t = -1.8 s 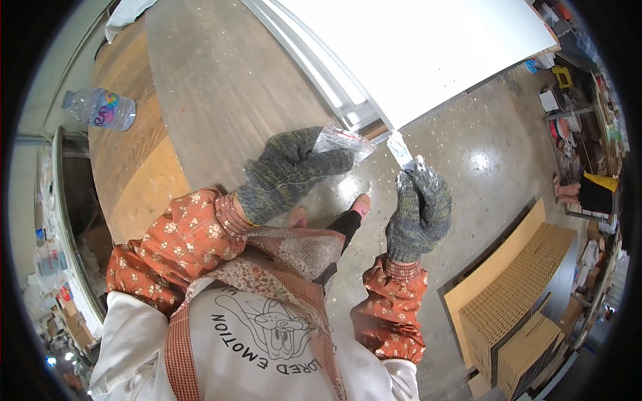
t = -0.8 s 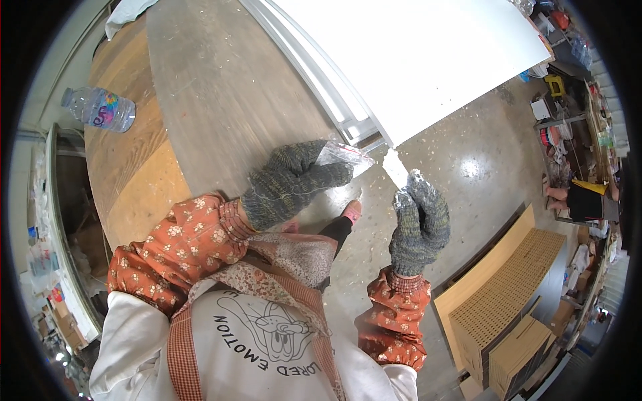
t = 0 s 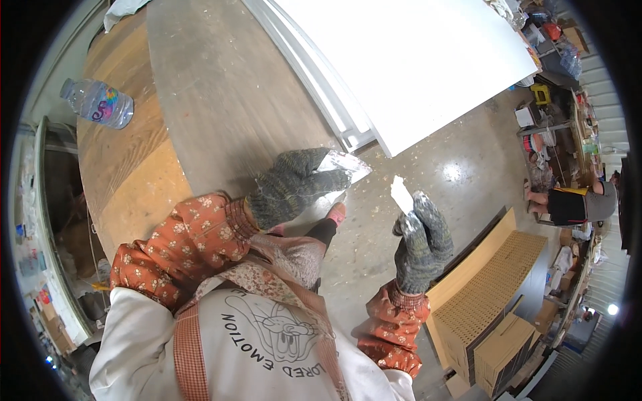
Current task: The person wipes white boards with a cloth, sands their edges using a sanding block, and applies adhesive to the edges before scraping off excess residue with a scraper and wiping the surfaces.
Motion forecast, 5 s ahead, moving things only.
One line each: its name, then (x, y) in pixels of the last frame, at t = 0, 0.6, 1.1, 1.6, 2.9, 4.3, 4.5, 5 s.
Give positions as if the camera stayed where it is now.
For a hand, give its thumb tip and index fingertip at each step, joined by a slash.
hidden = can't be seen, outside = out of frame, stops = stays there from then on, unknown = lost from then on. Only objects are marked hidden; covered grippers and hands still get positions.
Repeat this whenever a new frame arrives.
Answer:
small putty-covered scraper blade: (402, 195) (427, 213) (522, 250) (549, 166) (557, 105) outside outside outside
small plastic bag of white putty: (344, 167) (365, 221) (490, 225) (504, 151) (510, 20) hidden hidden hidden
crumpled off-white wiping cloth: hidden (485, 0) (485, 0) (485, 0) (485, 0) (466, 164) (400, 281) (376, 260)
left hand: (337, 179)/(347, 168) (363, 223)/(381, 208) (488, 226)/(497, 225) (503, 154)/(508, 147) (511, 22)/(511, 13) (492, 165)/(474, 166) (427, 292)/(413, 299) (385, 261)/(376, 268)
right hand: (405, 221)/(417, 205) (433, 240)/(436, 214) (521, 266)/(525, 250) (547, 180)/(552, 167) (561, 112)/(554, 103) (515, 10)/outside outside outside

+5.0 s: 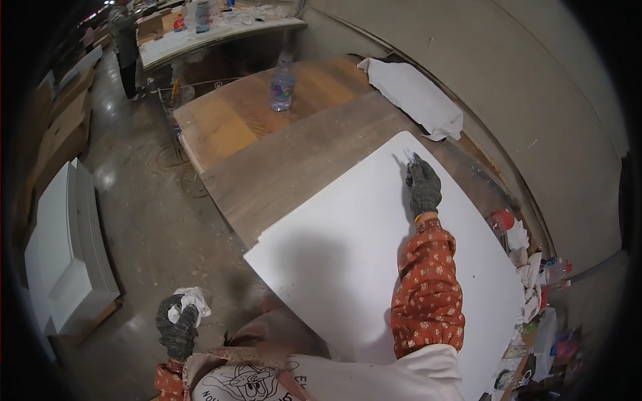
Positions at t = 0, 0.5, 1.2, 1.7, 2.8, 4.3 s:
small putty-covered scraper blade: (409, 156) (405, 154) (400, 159) (398, 159) (394, 159) (337, 207)
crumpled off-white wiping cloth: (191, 304) (197, 294) (200, 282) (198, 284) (201, 284) (213, 276)
left hand: (190, 308)/(183, 301) (196, 293)/(191, 287) (203, 280)/(198, 273) (208, 278)/(203, 271) (210, 276)/(206, 269) (205, 275)/(203, 268)
right hand: (415, 164)/(412, 160) (414, 160)/(415, 155) (406, 166)/(410, 171) (405, 172)/(407, 167) (405, 170)/(406, 166) (351, 217)/(349, 209)

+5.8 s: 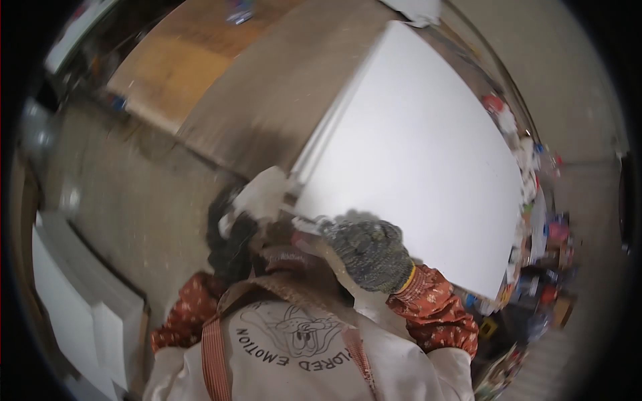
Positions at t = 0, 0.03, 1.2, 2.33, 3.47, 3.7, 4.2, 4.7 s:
small putty-covered scraper blade: (306, 226) (303, 224) (415, 206) (441, 201) (435, 339) (445, 335) (450, 306) (473, 295)
crumpled off-white wiping cloth: (259, 197) (252, 196) (184, 207) (298, 8) (472, 249) (483, 268) (490, 253) (441, 242)
left hand: (219, 214)/(214, 203) (211, 214)/(205, 203) (190, 220)/(184, 205) (301, 11)/outside (470, 243)/(477, 233) (474, 265)/(491, 258) (484, 255)/(494, 245) (438, 254)/(438, 238)
right hand: (343, 241)/(331, 219) (340, 241)/(329, 220) (418, 222)/(419, 212) (434, 221)/(440, 209) (427, 346)/(430, 342) (439, 343)/(441, 338) (450, 317)/(451, 311) (472, 305)/(476, 300)

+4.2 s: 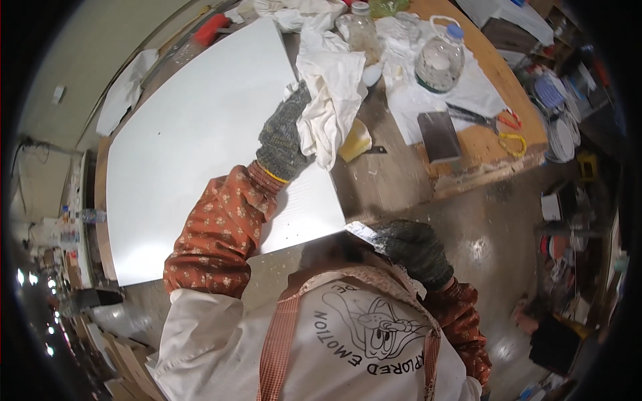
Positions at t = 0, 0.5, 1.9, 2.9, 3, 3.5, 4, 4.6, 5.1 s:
small putty-covered scraper blade: (362, 233) (396, 179) (415, 79) (277, 80) (285, 89) (347, 124) (353, 183) (356, 177) (355, 176)
crumpled off-white wiping cloth: (329, 102) (215, 191) (329, 336) (255, 359) (237, 354) (207, 342) (272, 293) (269, 290) (269, 287)
large white board: (201, 155) (201, 155) (206, 188) (203, 170) (212, 164) (218, 167) (212, 185) (211, 181) (212, 180)
left hand: (317, 118)/(315, 89) (205, 211)/(194, 198) (295, 342)/(292, 328) (234, 353)/(227, 344) (225, 348)/(216, 344) (192, 340)/(187, 333) (232, 299)/(246, 279) (230, 286)/(258, 271) (225, 286)/(259, 292)
right hand: (383, 248)/(377, 237) (425, 192)/(413, 179) (425, 86)/(414, 78) (283, 84)/(281, 88) (294, 95)/(290, 100) (354, 152)/(346, 149) (376, 199)/(367, 189) (377, 186)/(371, 179) (375, 192)/(368, 177)

